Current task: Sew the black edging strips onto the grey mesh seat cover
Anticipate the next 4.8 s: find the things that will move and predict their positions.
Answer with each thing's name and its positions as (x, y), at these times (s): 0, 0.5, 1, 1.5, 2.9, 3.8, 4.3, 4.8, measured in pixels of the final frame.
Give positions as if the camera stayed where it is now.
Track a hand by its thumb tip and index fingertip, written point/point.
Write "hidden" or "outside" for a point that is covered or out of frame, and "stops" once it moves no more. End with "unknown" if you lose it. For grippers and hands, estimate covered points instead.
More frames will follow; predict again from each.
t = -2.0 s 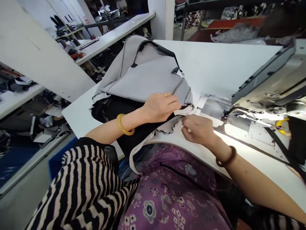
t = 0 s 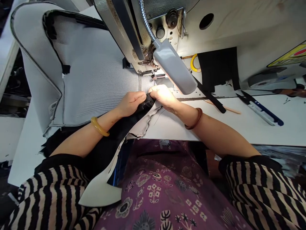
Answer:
grey mesh seat cover with black edging: (88, 89) (87, 88) (88, 89) (88, 90) (88, 90) (54, 110) (42, 115) (90, 85)
left hand: (147, 97)/(137, 102) (148, 100)/(138, 105) (149, 105)/(142, 104) (150, 104)/(141, 104) (149, 107)/(142, 106) (115, 111)/(116, 116) (94, 103)/(91, 108) (116, 95)/(119, 97)
right hand: (152, 98)/(153, 98) (151, 98)/(151, 99) (151, 98)/(152, 99) (151, 98)/(152, 99) (153, 100)/(152, 100) (128, 113)/(120, 106) (117, 123)/(105, 113) (124, 116)/(128, 113)

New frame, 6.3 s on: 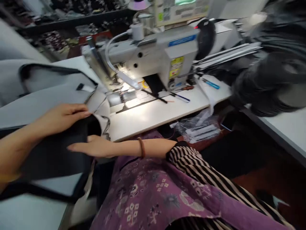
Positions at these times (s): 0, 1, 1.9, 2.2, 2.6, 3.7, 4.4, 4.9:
grey mesh seat cover with black edging: (50, 112) (47, 113) (51, 118) (51, 117) (46, 120) (52, 118) stops
grey plastic tool drawer: hidden hidden hidden hidden hidden (99, 179) (107, 175) (103, 176)
right hand: (61, 153)/(79, 153) (63, 190)/(70, 174) (43, 150)/(76, 144) (47, 140)/(77, 137) (41, 147)/(72, 143) (74, 165)/(78, 163) (114, 161)/(111, 165) (117, 178)/(120, 172)

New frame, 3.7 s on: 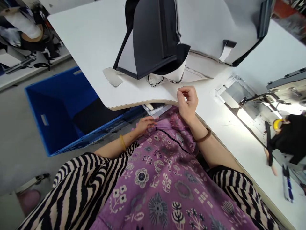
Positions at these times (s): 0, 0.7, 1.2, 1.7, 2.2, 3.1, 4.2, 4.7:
small white plastic bottle: hidden hidden hidden (164, 114) (164, 122) (195, 139) (227, 166) (216, 175)
grey plastic tool drawer: (156, 111) (159, 116) (159, 113) (155, 111) (151, 103) stops
left hand: (154, 122)/(154, 120) (161, 138)/(164, 137) (162, 138)/(164, 137) (152, 122)/(154, 120) (154, 120)/(148, 113) (192, 134)/(182, 139) (230, 167)/(215, 166) (224, 178)/(208, 177)
right hand: (180, 92)/(178, 93) (173, 118)/(166, 115) (161, 126)/(163, 125) (164, 116)/(165, 116) (164, 118)/(169, 122) (227, 120)/(208, 129) (237, 171)/(231, 170) (222, 175)/(214, 177)

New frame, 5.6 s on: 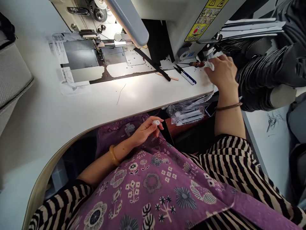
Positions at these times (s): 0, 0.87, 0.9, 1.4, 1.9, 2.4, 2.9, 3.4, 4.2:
awl with brown wooden handle: (198, 65) (202, 116) (199, 116) (185, 115) (196, 114) (205, 113) (193, 118) (203, 117) (197, 125)
left hand: (158, 124)/(161, 122) (159, 122)/(161, 120) (159, 122)/(161, 120) (159, 124)/(162, 121) (158, 122)/(161, 120) (163, 121)/(161, 119) (164, 122)/(163, 122) (160, 119)/(159, 119) (161, 122)/(160, 122)
right hand: (205, 69)/(209, 63) (210, 109)/(195, 110) (208, 109)/(195, 111) (184, 111)/(182, 113) unknown

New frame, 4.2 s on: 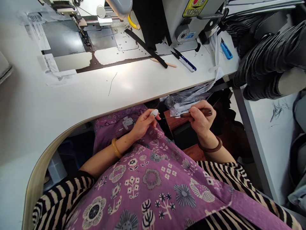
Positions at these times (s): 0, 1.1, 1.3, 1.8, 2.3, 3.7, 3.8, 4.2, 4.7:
grey mesh seat cover with black edging: (4, 67) (4, 67) (4, 67) (4, 67) (4, 67) (4, 67) (4, 67) (4, 67) outside
awl with brown wooden handle: (194, 114) (188, 116) (195, 113) (217, 109) (191, 116) (210, 45) (207, 47) (185, 63) (112, 114)
left hand: (156, 113)/(157, 114) (157, 119)/(157, 118) (157, 118)/(156, 116) (153, 113)/(154, 113) (162, 118)/(160, 118) (146, 122)/(148, 121) (135, 124)/(137, 122) (69, 154)/(75, 146) outside
right hand: (192, 107)/(191, 112) (188, 110)/(186, 115) (198, 106)/(194, 111) (224, 104)/(217, 109) (193, 111)/(189, 115) (203, 54)/(208, 48) (198, 56)/(207, 47) unknown

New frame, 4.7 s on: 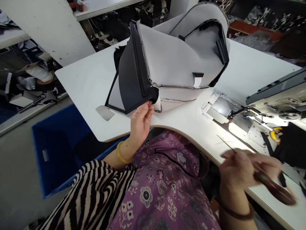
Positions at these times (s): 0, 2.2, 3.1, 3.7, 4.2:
grey mesh seat cover with black edging: (167, 64) hidden (188, 69) stops
awl with brown wooden handle: (261, 176) (164, 132) (192, 139) (191, 136) (195, 138)
right hand: (242, 150)/(255, 158) (156, 118)/(152, 115) (183, 122)/(176, 119) (183, 121)/(175, 118) (185, 123)/(178, 121)

